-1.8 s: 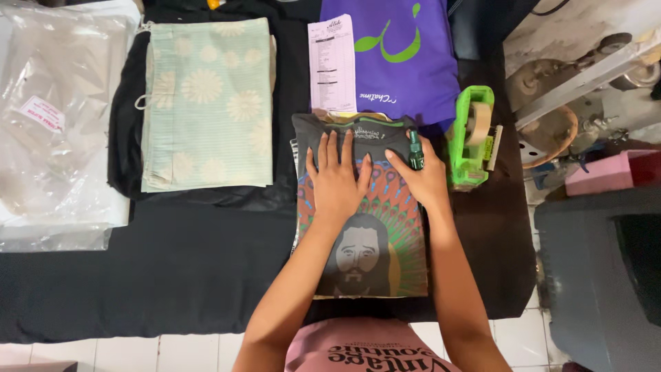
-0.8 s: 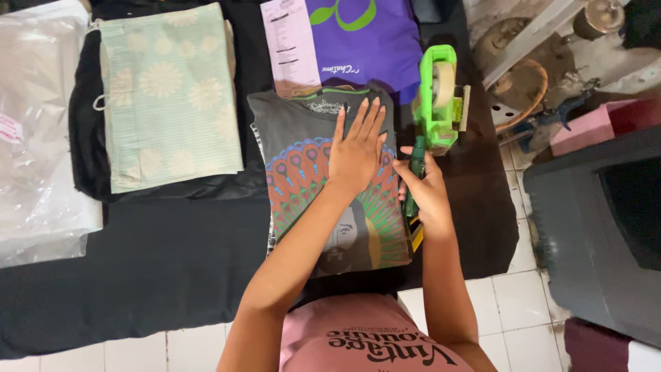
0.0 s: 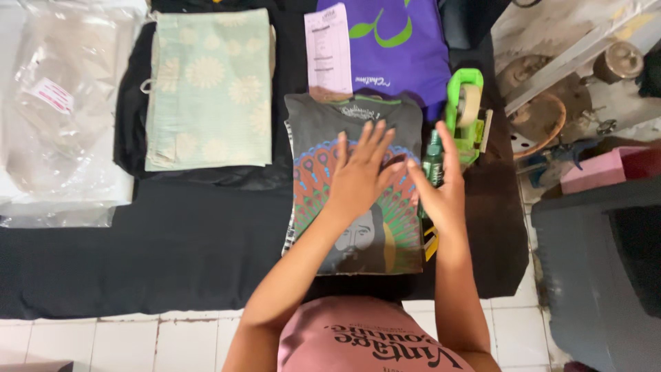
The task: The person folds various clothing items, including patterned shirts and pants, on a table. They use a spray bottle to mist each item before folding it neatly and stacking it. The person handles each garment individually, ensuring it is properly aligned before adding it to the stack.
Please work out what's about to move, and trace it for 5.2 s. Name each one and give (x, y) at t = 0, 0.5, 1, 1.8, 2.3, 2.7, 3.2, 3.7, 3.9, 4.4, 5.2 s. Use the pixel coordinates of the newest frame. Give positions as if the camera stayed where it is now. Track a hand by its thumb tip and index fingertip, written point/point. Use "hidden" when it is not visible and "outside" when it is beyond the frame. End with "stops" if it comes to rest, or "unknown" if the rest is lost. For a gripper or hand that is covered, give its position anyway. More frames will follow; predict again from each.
green spray bottle: (433, 170) (393, 138) (367, 188) (391, 203) (414, 210) (381, 232) (435, 236) (407, 229) (401, 217) (435, 237) (276, 159)
stack of folded clothes topped by a gray bearded-man T-shirt: (355, 186) (355, 186) (355, 186) (355, 186) (355, 186) (355, 186) (327, 171) (330, 185) (330, 187) (338, 184) (337, 179)
left hand: (398, 167)/(389, 131) (312, 165)/(300, 136) (292, 178)/(286, 147) (307, 212)/(301, 181) (324, 221)/(298, 191) (304, 233)/(284, 202) (379, 259)/(387, 214) (329, 217)/(337, 188) (311, 219)/(319, 184) (392, 270)/(390, 224) (220, 205)/(215, 185)
right hand: (415, 160)/(451, 120) (382, 140)/(381, 101) (358, 193)/(352, 161) (379, 199)/(378, 174) (400, 207)/(402, 181) (372, 229)/(365, 207) (411, 231)/(439, 201) (387, 223)/(409, 198) (380, 209)/(403, 187) (409, 224)/(451, 198) (252, 150)/(273, 127)

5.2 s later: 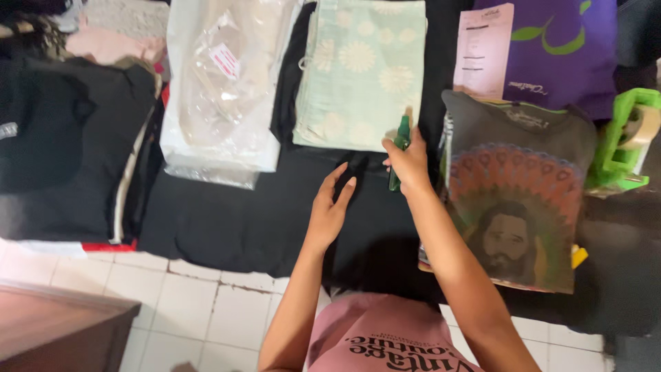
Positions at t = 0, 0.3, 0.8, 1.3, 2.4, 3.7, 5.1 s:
green spray bottle: (400, 153) (405, 153) (415, 149) (419, 123) (419, 189) (362, 215) (341, 159)
folded mint daisy-print cloth: (362, 74) (362, 74) (362, 68) (359, 59) (342, 106) (323, 172) (323, 172)
left hand: (351, 184)/(344, 167) (327, 164)/(323, 151) (330, 144)/(340, 139) (326, 138)/(333, 130) (301, 175)/(288, 156) (286, 199)/(277, 175) (275, 193)/(276, 173)
right hand: (382, 141)/(401, 123) (396, 132)/(411, 127) (405, 124)/(406, 120) (411, 97)/(412, 87) (394, 176)/(416, 157) (349, 212)/(363, 194) (324, 154)/(328, 130)

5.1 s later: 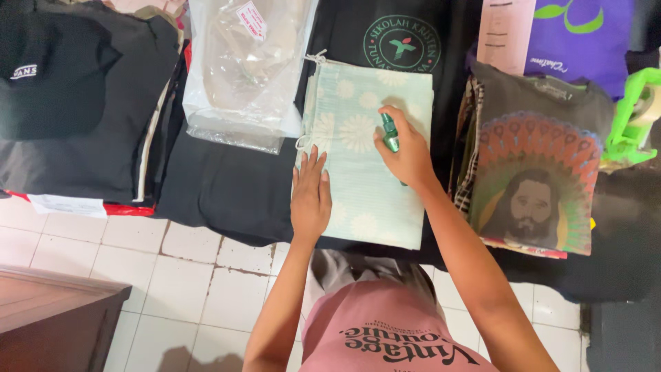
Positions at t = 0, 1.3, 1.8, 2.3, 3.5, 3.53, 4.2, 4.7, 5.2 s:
green spray bottle: (393, 142) (413, 240) (445, 269) (442, 268) (408, 177) (411, 177) (418, 199) (412, 226) (468, 252)
left hand: (323, 174)/(323, 153) (337, 238)/(344, 216) (404, 262)/(415, 217) (409, 235)/(419, 213) (310, 189)/(333, 171) (311, 190)/(333, 171) (326, 196)/(349, 181) (343, 201)/(366, 186) (417, 263)/(424, 215)
right hand: (375, 136)/(381, 111) (397, 236)/(415, 215) (426, 252)/(474, 231) (426, 255)/(473, 228) (393, 166)/(415, 138) (396, 164)/(418, 136) (401, 189)/(421, 163) (396, 218)/(415, 196) (449, 236)/(466, 226)

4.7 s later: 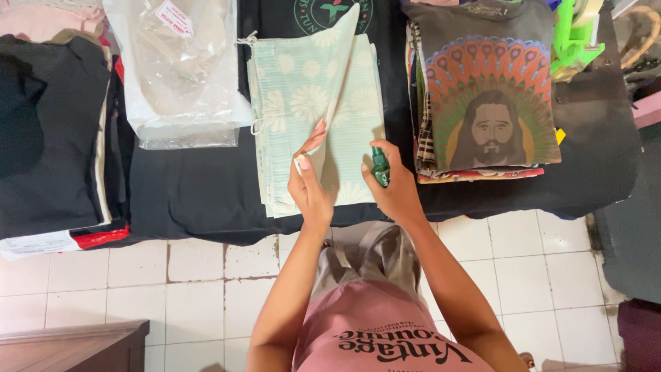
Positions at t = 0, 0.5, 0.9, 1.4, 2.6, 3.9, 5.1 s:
green spray bottle: (381, 169) (439, 179) (425, 199) (398, 195) (368, 135) hidden (408, 209)
left hand: (302, 157)/(322, 138) (397, 205)/(390, 157) (390, 194)/(399, 161) (306, 159)/(315, 131) (264, 159)/(278, 130) (273, 161)/(286, 131) (381, 196)/(375, 158)
right hand: (363, 166)/(376, 141) (418, 169)/(431, 155) (449, 164)/(424, 179) (402, 156)/(393, 186) (364, 102)/(363, 134) (381, 132)/(386, 153) (423, 167)/(406, 191)

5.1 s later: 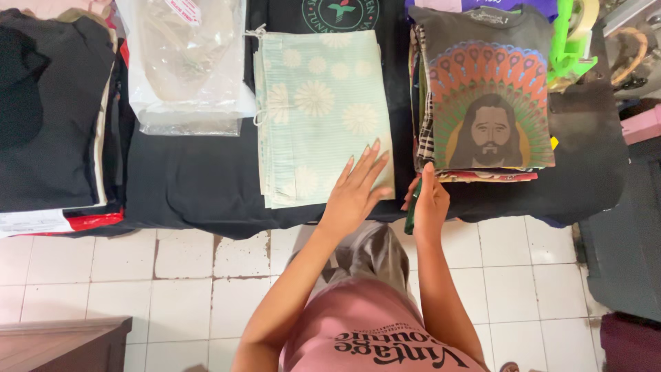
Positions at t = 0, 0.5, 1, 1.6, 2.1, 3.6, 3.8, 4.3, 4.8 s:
green spray bottle: (414, 207) (409, 208) (400, 178) (365, 159) (367, 128) (432, 186) (411, 181) (404, 180) (542, 177)
folded mint daisy-print cloth: (321, 119) (321, 119) (323, 106) (299, 93) (295, 85) (338, 104) stops
left hand: (389, 192)/(385, 154) (394, 205)/(394, 157) (348, 147)/(370, 124) (279, 129)/(283, 102) (284, 129)/(288, 107) (373, 179)/(376, 151) (333, 152)/(329, 125) (325, 153)/(321, 135) (406, 149)/(402, 131)
right hand: (432, 166)/(412, 190) (425, 165)/(394, 167) (424, 134)/(386, 143) (378, 116)/(363, 141) (382, 80)/(365, 108) (418, 167)/(417, 163) (394, 169)/(406, 149) (389, 173)/(398, 154) (554, 147)/(570, 139)

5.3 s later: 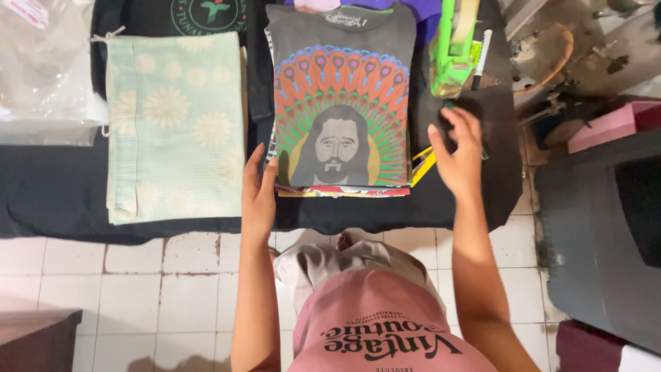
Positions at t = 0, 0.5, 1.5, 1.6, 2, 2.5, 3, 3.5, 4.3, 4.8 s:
stack of folded clothes topped by a gray bearded-man T-shirt: (342, 98) (342, 98) (338, 99) (339, 98) (337, 94) (335, 91) (328, 50) (182, 50) (223, 95) (209, 98)
left hand: (271, 162)/(263, 146) (280, 149)/(261, 139) (286, 131)/(284, 125) (288, 123)/(280, 139) (289, 111)/(277, 131) (286, 107)/(297, 115) (254, 53)/(275, 69) (93, 65)/(133, 73) (161, 114)/(177, 115) (149, 128)/(105, 107)
right hand: (432, 132)/(447, 112) (415, 162)/(415, 153) (404, 126)/(394, 135) (395, 125)/(388, 133) (394, 107)/(385, 113) (392, 108)/(390, 100) (403, 58)/(397, 48) (279, 66)/(275, 52) (283, 116)/(294, 99) (282, 124)/(328, 96)

